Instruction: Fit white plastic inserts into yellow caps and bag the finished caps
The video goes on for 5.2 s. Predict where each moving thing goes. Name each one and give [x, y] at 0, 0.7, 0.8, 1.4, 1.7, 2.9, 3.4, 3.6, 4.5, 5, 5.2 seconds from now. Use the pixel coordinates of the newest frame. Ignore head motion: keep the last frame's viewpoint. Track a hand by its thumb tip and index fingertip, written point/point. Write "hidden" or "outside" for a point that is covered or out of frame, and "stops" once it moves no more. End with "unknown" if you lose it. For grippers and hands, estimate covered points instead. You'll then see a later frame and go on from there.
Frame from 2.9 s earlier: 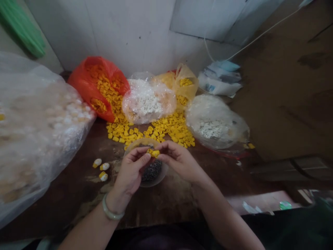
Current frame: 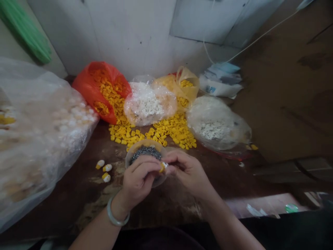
yellow plastic cap: [162, 167] [157, 163] [157, 164] [155, 161] [140, 147] [140, 148] [141, 154] [126, 151] [77, 143] hidden hidden
white plastic insert: [165, 165] [161, 161] [160, 161] [157, 158] [143, 145] [143, 145] hidden hidden hidden hidden hidden
white plastic insert: hidden hidden hidden hidden hidden [148, 143] [145, 155] [130, 150] hidden hidden hidden
left hand: [157, 167]/[162, 170] [154, 162]/[157, 163] [152, 161]/[157, 163] [150, 161]/[157, 160] [144, 147]/[141, 145] [143, 150]/[139, 146] [149, 156]/[143, 154] [130, 151]/[130, 145] [84, 149]/[90, 142] unknown
right hand: [162, 168]/[163, 164] [159, 164]/[160, 160] [158, 164]/[160, 160] [155, 160]/[155, 157] [154, 111]/[151, 112] [149, 147]/[147, 141] [148, 152]/[143, 154] [154, 156]/[149, 151] [158, 162]/[153, 163] [156, 163]/[152, 165] [161, 156]/[156, 157]

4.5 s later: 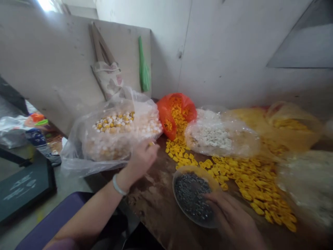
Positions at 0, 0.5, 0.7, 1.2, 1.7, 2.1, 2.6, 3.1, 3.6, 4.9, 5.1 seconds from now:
yellow plastic cap: hidden hidden hidden hidden [184, 163] [200, 177] [198, 176] [198, 177] [200, 185] [205, 185] [205, 187]
yellow plastic cap half: hidden hidden hidden hidden hidden hidden hidden hidden hidden [255, 212] [242, 210]
right hand: [211, 201]/[203, 197] [207, 201]/[200, 200] [216, 197]/[208, 194] [223, 195]/[216, 192] [200, 197]/[199, 200] [201, 198]/[200, 203] [207, 199]/[203, 197] [208, 186]/[211, 188] [206, 182]/[211, 186] [267, 223]/[258, 213] [246, 213]/[245, 205]

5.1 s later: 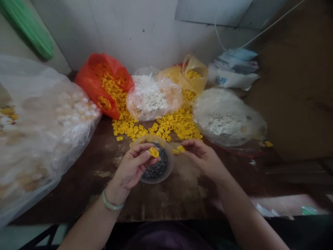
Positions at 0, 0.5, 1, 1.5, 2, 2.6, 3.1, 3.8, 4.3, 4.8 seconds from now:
yellow plastic cap: [154, 152] [154, 152] [153, 152] [154, 154] [141, 143] [148, 148] [156, 156] [155, 157] [154, 155] [157, 155]
yellow plastic cap half: [181, 149] [158, 155] hidden hidden hidden hidden hidden hidden hidden hidden
white plastic insert: hidden hidden hidden hidden hidden hidden [178, 132] [160, 154] [160, 157] [160, 154]
left hand: [153, 152]/[152, 147] [153, 152]/[151, 147] [154, 153]/[151, 147] [157, 156]/[153, 148] [143, 145]/[140, 139] [150, 149]/[146, 142] [159, 159]/[154, 150] [159, 160]/[153, 152] [158, 158]/[153, 151] [153, 157]/[161, 158]
right hand: [183, 150]/[182, 145] [160, 157]/[154, 153] [158, 153]/[152, 152] [155, 157]/[150, 144] [182, 142]/[180, 129] [221, 127]/[218, 128] [178, 131]/[180, 132] [160, 154]/[159, 148] [160, 159]/[157, 155] [163, 152]/[160, 148]

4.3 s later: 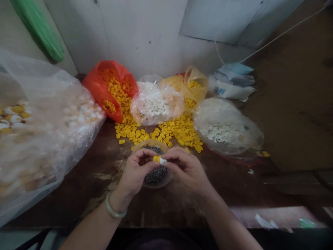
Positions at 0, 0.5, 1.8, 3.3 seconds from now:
yellow plastic cap: [157, 159] [160, 160] [143, 144] [148, 154]
white plastic insert: [163, 161] [163, 158] [145, 141] hidden
white plastic insert: hidden hidden [154, 128] [152, 156]
left hand: [161, 163]/[155, 156] [156, 162]/[164, 163] [146, 145]/[142, 142] [154, 158]/[146, 153]
right hand: [163, 163]/[160, 160] [166, 157]/[163, 153] [154, 125]/[150, 124] [157, 155]/[148, 152]

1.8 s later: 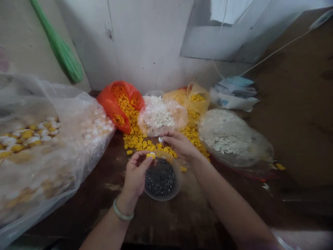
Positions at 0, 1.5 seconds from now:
yellow plastic cap: [151, 156] [155, 165]
white plastic insert: [160, 140] [159, 167]
left hand: [153, 157]/[149, 154] [161, 169]/[154, 164]
right hand: [160, 137]/[156, 136] [164, 166]/[155, 163]

